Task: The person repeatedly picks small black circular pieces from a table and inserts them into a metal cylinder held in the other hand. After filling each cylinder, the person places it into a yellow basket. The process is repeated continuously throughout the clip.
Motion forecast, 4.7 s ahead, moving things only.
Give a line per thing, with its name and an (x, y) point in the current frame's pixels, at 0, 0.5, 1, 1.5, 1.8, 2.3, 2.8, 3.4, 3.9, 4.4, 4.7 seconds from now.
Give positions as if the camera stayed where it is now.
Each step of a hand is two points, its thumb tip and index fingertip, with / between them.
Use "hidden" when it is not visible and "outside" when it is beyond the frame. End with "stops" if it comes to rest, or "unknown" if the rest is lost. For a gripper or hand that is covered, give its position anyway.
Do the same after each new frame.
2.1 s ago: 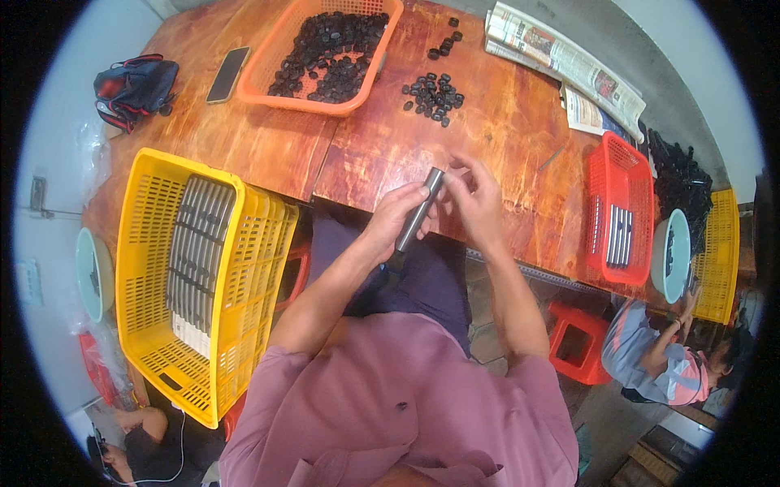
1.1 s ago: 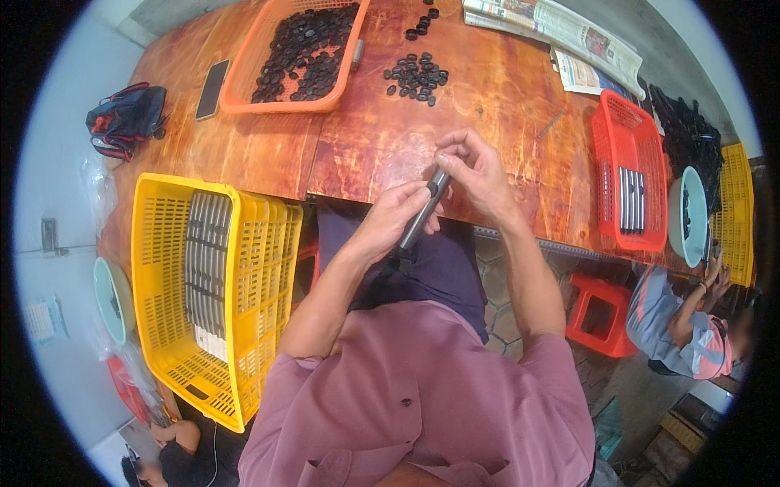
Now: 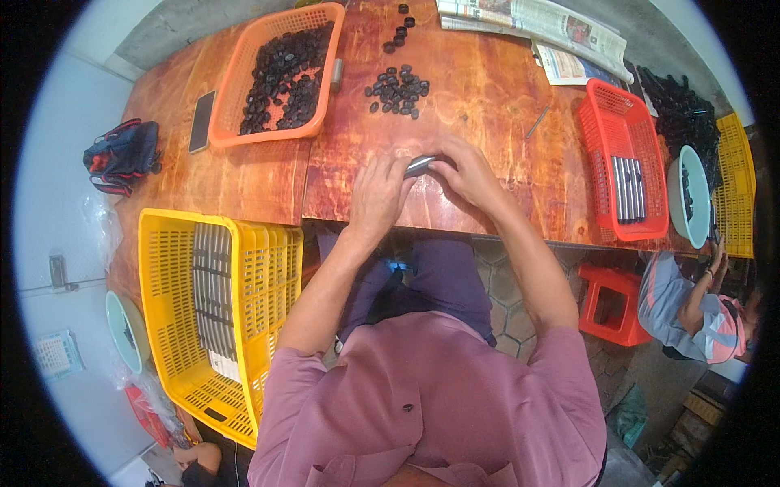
gray metal cylinder: (405, 172) (406, 177) (407, 175) (408, 178) (412, 181) (419, 179) (443, 149) (379, 172) (384, 190) (393, 185) (382, 158)
left hand: (412, 179)/(408, 158) (413, 187)/(410, 164) (414, 183)/(410, 164) (413, 185)/(410, 165) (415, 191)/(410, 171) (419, 191)/(414, 173) (435, 166)/(426, 156) (370, 156)/(384, 156) (377, 163)/(397, 174) (395, 161)/(407, 172) (396, 157)/(388, 155)
right hand: (434, 163)/(431, 155) (435, 175)/(435, 162) (425, 147)/(431, 143) (418, 128)/(426, 126) (418, 135)/(426, 130) (423, 132)/(432, 131) (453, 99)/(454, 100) (451, 110)/(448, 120) (443, 119)/(445, 127) (438, 122)/(440, 131) (414, 142)/(414, 144)

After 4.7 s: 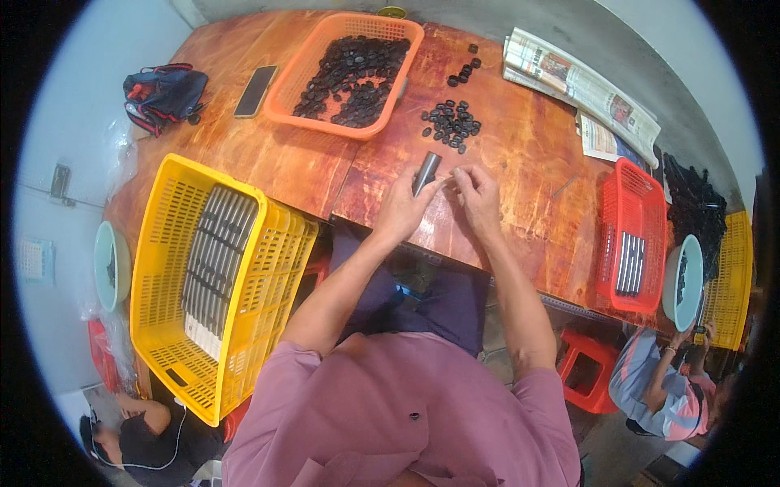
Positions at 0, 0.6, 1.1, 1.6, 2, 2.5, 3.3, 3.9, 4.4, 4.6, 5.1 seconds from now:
gray metal cylinder: (422, 180) (424, 194) (426, 202) (427, 203) (429, 205) (431, 205) (429, 217) (433, 236) (431, 199) (433, 199) (432, 207)
small black round piece: (452, 178) (470, 175) (477, 182) (476, 189) (469, 188) (439, 188) hidden hidden hidden hidden hidden
left hand: (436, 183)/(427, 179) (436, 186)/(439, 180) (431, 197)/(438, 182) (434, 198)/(436, 178) (435, 201)/(439, 180) (440, 204)/(444, 177) (436, 194)/(445, 203) (450, 216)/(453, 229) (431, 210)/(432, 185) (430, 210)/(434, 186) (433, 217)/(436, 194)
right hand: (455, 175)/(453, 177) (469, 181)/(474, 173) (477, 188)/(481, 177) (478, 195)/(481, 185) (473, 193)/(476, 183) (446, 195)/(445, 182) (457, 195)/(461, 177) (457, 196)/(454, 192) (457, 188)/(453, 180) (458, 188)/(455, 179) (458, 204)/(456, 197)

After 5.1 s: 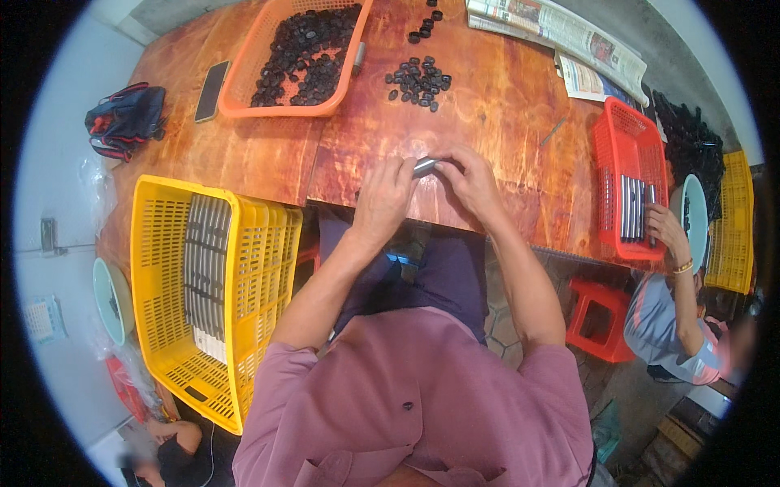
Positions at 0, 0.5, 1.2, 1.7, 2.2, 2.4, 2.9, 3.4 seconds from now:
gray metal cylinder: (412, 173) (410, 173) (410, 175) (424, 181) (422, 181) (416, 173) (379, 227) (182, 316)
left hand: (415, 183)/(414, 158) (413, 183)/(412, 158) (413, 183)/(409, 163) (416, 190)/(413, 167) (417, 189)/(416, 168) (413, 183)/(413, 161) (364, 241)/(367, 233) (178, 315)/(157, 303)
right hand: (439, 166)/(435, 158) (438, 164)/(433, 158) (423, 121)/(430, 120) (423, 130)/(432, 126) (425, 130)/(433, 127) (423, 123)/(430, 121) (457, 100)/(451, 109) (460, 97)/(461, 93)

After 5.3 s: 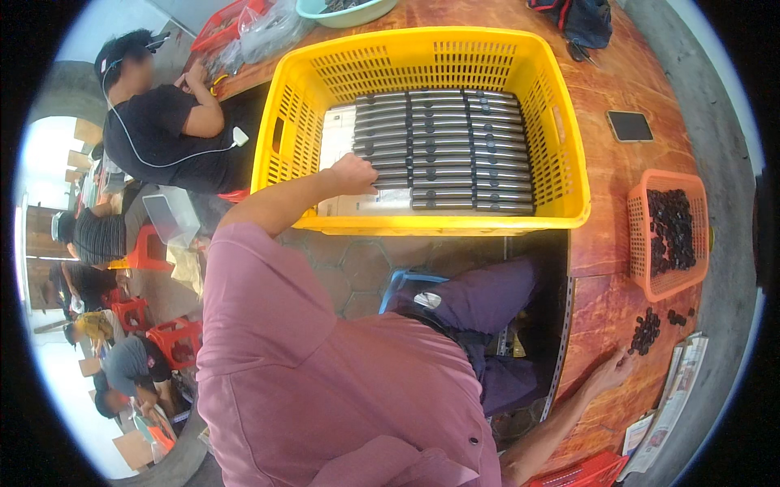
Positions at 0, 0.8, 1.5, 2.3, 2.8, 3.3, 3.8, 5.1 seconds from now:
gray metal cylinder: hidden hidden hidden hidden outside (542, 480) (546, 479) (584, 375)
left hand: (372, 191)/(360, 181) (484, 356)/(484, 342) (520, 380)/(522, 374) (597, 331)/(592, 326) (594, 318)/(589, 313) (594, 317)/(588, 313) (594, 324)/(591, 320) (585, 384)/(588, 379)
right hand: (625, 347)/(621, 352) (615, 346)/(616, 345) (529, 378)/(533, 366) unknown

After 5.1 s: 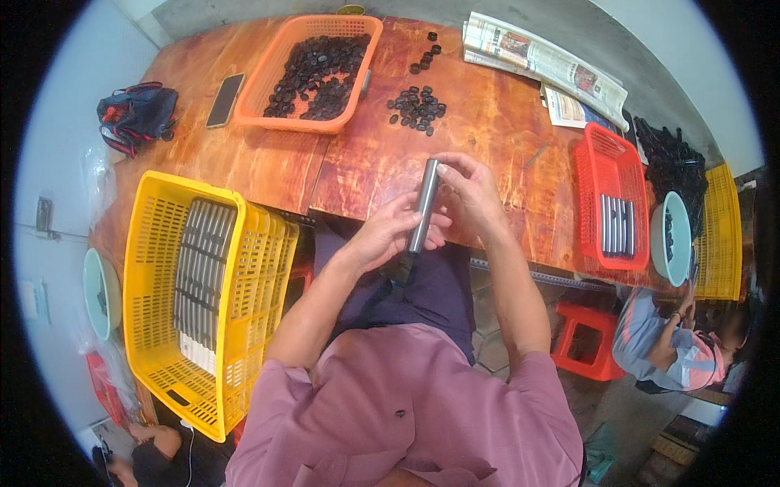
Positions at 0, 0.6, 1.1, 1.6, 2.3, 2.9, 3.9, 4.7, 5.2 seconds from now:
gray metal cylinder: (423, 206) (418, 208) (419, 214) (419, 210) (413, 198) (412, 196) (414, 196) (414, 232) (411, 239)
small black round piece: (429, 131) (429, 131) (429, 131) (429, 131) (429, 131) (430, 132) (414, 178) hidden hidden
left hand: (424, 211)/(437, 197) (412, 201)/(430, 203) (416, 200)/(431, 200) (421, 200)/(429, 192) (415, 188)/(423, 178) (413, 187)/(417, 175) (420, 192)/(424, 171) (415, 200)/(429, 211) (414, 205)/(432, 218)
right hand: (439, 164)/(434, 163) (434, 166)/(430, 163) (428, 168)/(428, 167) (422, 165)/(418, 169) (427, 163)/(417, 160) (435, 139)/(438, 129) (421, 184)/(420, 172) (425, 187)/(420, 186) (421, 194)/(418, 199)

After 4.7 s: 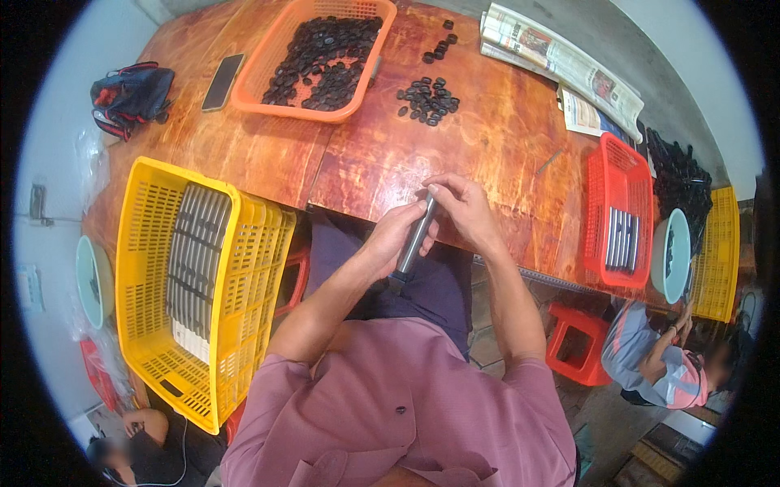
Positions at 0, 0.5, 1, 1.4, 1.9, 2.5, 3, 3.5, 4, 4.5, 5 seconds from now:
gray metal cylinder: (417, 234) (414, 241) (418, 234) (417, 211) (411, 177) (414, 186) (416, 189) (414, 187) (417, 199) (419, 174) (212, 287)
left hand: (420, 200)/(435, 212) (419, 205)/(437, 220) (425, 206)/(438, 216) (423, 209)/(429, 212) (411, 189)/(409, 167) (412, 197)/(412, 176) (414, 200)/(416, 180) (413, 198)/(415, 176) (412, 208)/(414, 183) (414, 185)/(421, 168) (224, 297)/(216, 282)
right hand: (432, 187)/(426, 185) (428, 194)/(423, 199) (439, 187)/(429, 182) (443, 181)/(433, 172) (436, 173)/(431, 161) (438, 186)/(438, 174) (438, 189)/(439, 178) (424, 140)/(434, 138) (426, 149)/(434, 146) (461, 132)/(452, 141) (467, 117)/(468, 120)

